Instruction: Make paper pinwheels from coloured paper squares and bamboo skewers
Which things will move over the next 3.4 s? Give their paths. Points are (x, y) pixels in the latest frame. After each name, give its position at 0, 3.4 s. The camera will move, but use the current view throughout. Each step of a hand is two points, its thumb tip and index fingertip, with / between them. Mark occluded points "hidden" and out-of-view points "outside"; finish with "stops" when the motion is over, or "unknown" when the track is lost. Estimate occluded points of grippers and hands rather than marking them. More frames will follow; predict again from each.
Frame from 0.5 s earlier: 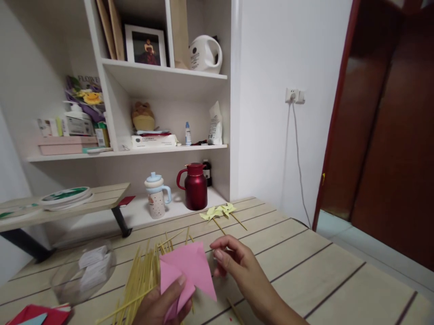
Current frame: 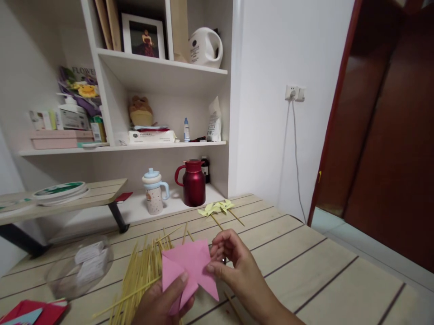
left hand: (193, 273)/(190, 271) (195, 275)/(194, 287)
right hand: (206, 269)/(215, 250) (222, 246)/(216, 235)

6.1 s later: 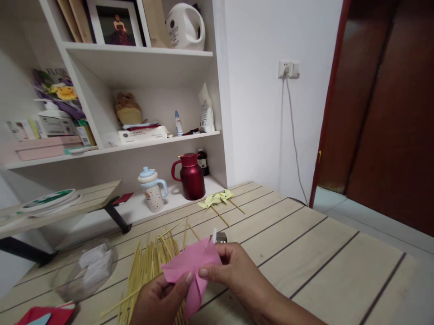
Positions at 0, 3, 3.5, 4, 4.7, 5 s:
right hand: (199, 273)/(200, 271) (202, 269)/(201, 268) (213, 241)/(204, 248) (209, 243)/(216, 253) (200, 260)/(205, 261) (200, 256)/(204, 263)

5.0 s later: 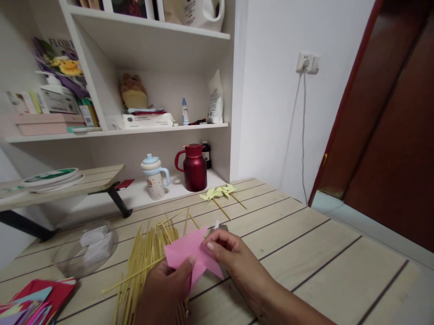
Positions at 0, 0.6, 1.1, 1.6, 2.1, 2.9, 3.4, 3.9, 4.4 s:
left hand: (196, 254)/(196, 262) (194, 257)/(195, 267) (193, 258)/(195, 265) (191, 259)/(193, 273) (192, 261)/(190, 278) (198, 263)/(196, 276) (205, 259)/(205, 267) (196, 260)/(196, 271) (194, 259)/(194, 268)
right hand: (205, 245)/(208, 253) (202, 256)/(201, 254) (202, 257)/(207, 238) (199, 259)/(205, 248) (200, 263)/(204, 250) (200, 264)/(206, 261) (205, 254)/(214, 256) (203, 253)/(202, 256) (202, 274)/(203, 260)

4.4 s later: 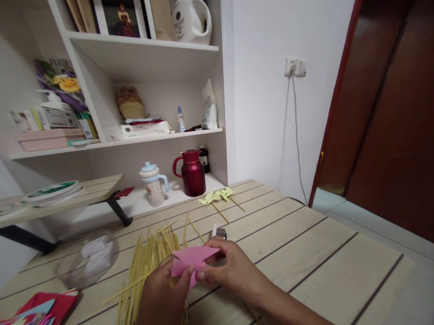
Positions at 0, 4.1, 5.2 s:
pink paper pinwheel: (192, 263) hidden (182, 256)
right hand: (200, 278)/(200, 264) (206, 221)/(203, 230) (195, 259)/(192, 249)

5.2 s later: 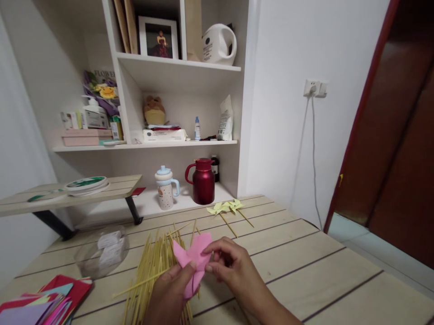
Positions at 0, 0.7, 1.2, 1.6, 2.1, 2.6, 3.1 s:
right hand: (206, 267)/(203, 256) (235, 224)/(230, 227) (212, 253)/(221, 243) (206, 259)/(212, 258) (207, 258)/(208, 262) (209, 256)/(215, 259) (209, 258)/(215, 255)

